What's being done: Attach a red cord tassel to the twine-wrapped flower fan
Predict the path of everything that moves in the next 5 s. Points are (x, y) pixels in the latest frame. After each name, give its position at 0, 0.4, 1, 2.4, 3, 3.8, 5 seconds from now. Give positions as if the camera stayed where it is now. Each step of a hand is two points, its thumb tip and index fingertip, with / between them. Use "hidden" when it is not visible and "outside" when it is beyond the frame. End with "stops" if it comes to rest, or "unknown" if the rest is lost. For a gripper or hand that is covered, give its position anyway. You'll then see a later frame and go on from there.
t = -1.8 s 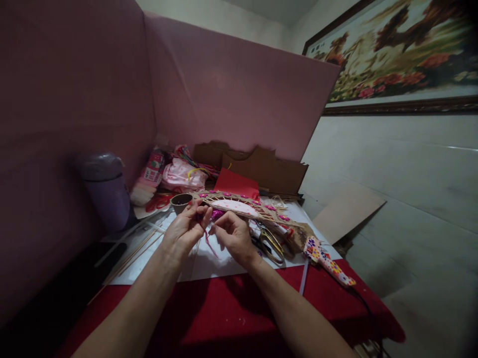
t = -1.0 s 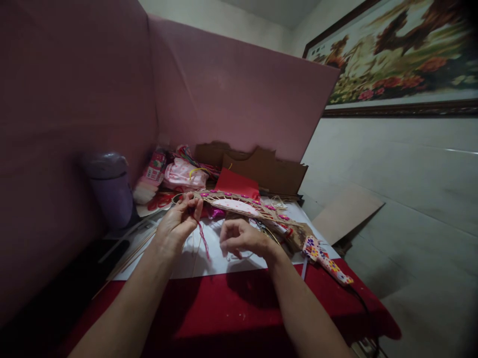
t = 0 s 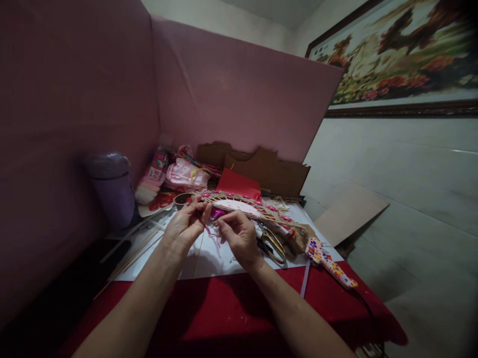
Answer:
red cord tassel: (211, 234) (207, 235) (207, 234) (206, 233) (213, 229) (228, 217) (229, 221)
gold-handled scissors: (270, 244) (270, 244) (270, 244) (270, 244) (270, 244) (270, 244) (279, 250)
thin wooden pick: (214, 221) (212, 222) (250, 207) hidden (230, 225) (241, 205) hidden
left hand: (196, 201)/(196, 195) (199, 203)/(197, 197) (194, 199)/(194, 196) (190, 198)/(189, 194) (200, 203)/(196, 198) (234, 221)/(228, 225) (234, 216)/(226, 222)
right hand: (219, 221)/(221, 224) (217, 223)/(220, 225) (253, 211)/(254, 213) (224, 253)/(226, 254) (241, 227)/(238, 229) (248, 205)/(247, 209) (286, 259)/(285, 250)

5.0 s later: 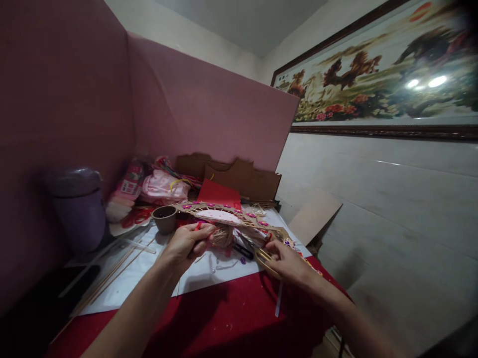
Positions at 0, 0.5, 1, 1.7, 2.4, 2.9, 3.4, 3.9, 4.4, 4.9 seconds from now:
red cord tassel: (212, 232) (216, 233) (221, 233) (225, 236) (224, 242) (215, 235) (204, 259) (203, 252) (190, 247) (197, 258)
gold-handled scissors: (259, 255) (272, 283) (258, 281) (257, 278) (255, 278) (278, 268) (259, 258) (250, 263) stops
left hand: (218, 227)/(210, 233) (221, 228)/(215, 238) (224, 229)/(218, 242) (228, 234)/(219, 244) (231, 238)/(223, 245) (226, 231)/(220, 235) (207, 219)/(209, 221) (194, 215)/(201, 215) (180, 209)/(186, 209) (187, 213)/(191, 213)
right hand: (266, 262)/(265, 254) (298, 297)/(267, 301) (283, 282)/(260, 300) (277, 282)/(255, 299) (278, 283)/(243, 290) (270, 283)/(276, 282) (265, 262)/(262, 255) (232, 255)/(231, 257) (197, 266)/(198, 268) (215, 243)/(214, 240)

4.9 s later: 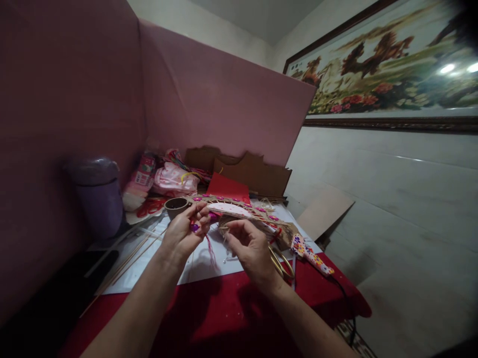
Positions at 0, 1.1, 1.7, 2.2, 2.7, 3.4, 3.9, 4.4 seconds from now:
red cord tassel: (210, 248) (207, 251) (209, 251) (208, 252) (208, 252) (206, 251) (209, 249) (216, 239)
thin wooden pick: (224, 234) (213, 265) (208, 240) (230, 253) (212, 242) (210, 266) hidden hidden
left hand: (199, 204)/(203, 204) (196, 207)/(195, 207) (200, 209)/(199, 208) (198, 208)/(197, 207) (202, 210)/(201, 210) (198, 209)/(196, 208) (196, 208)/(197, 206) (206, 212)/(210, 210)
right hand: (227, 234)/(226, 231) (221, 266)/(218, 268) (213, 242)/(210, 241) (238, 257)/(233, 259) (217, 243)/(216, 245) (218, 264)/(216, 269) (235, 267)/(236, 279) (218, 251)/(222, 259)

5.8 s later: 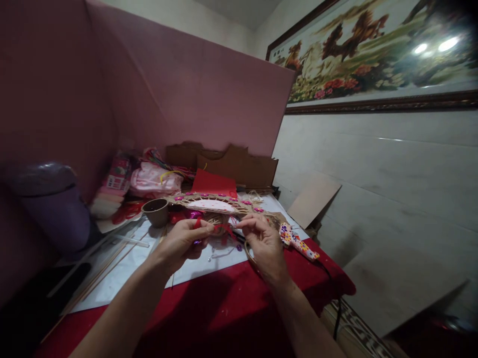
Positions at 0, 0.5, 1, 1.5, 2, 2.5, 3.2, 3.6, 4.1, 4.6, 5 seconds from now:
thin wooden pick: (235, 232) (219, 222) (217, 222) (214, 225) (216, 222) (242, 213) (216, 226) (216, 225) (222, 217) (222, 227) (218, 226)
left hand: (217, 226)/(209, 234) (217, 220)/(210, 231) (214, 218)/(211, 225) (215, 219)/(212, 225) (217, 223)/(215, 228) (213, 219)/(209, 226) (216, 221)/(214, 228) (217, 221)/(215, 226) (218, 224)/(216, 229) (216, 221)/(213, 227) (218, 223)/(217, 229)
right hand: (243, 224)/(237, 227) (229, 219)/(227, 220) (224, 228)/(218, 228) (219, 232)/(212, 235) (220, 225)/(216, 230) (248, 215)/(245, 220) (218, 229)/(214, 235) (217, 230)/(213, 236) (224, 222)/(221, 229) (229, 229)/(226, 238) (219, 231)/(216, 237)

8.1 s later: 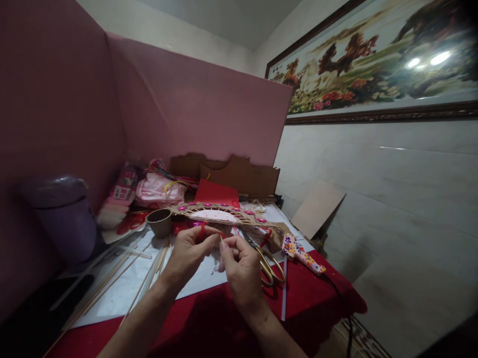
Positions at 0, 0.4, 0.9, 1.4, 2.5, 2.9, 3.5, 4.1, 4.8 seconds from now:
left hand: (223, 235)/(223, 238) (224, 235)/(224, 239) (222, 234)/(220, 239) (219, 232)/(216, 237) (220, 232)/(219, 235) (221, 231)/(220, 235) (220, 231)/(219, 236) (222, 231)/(221, 237) (216, 228)/(210, 238)

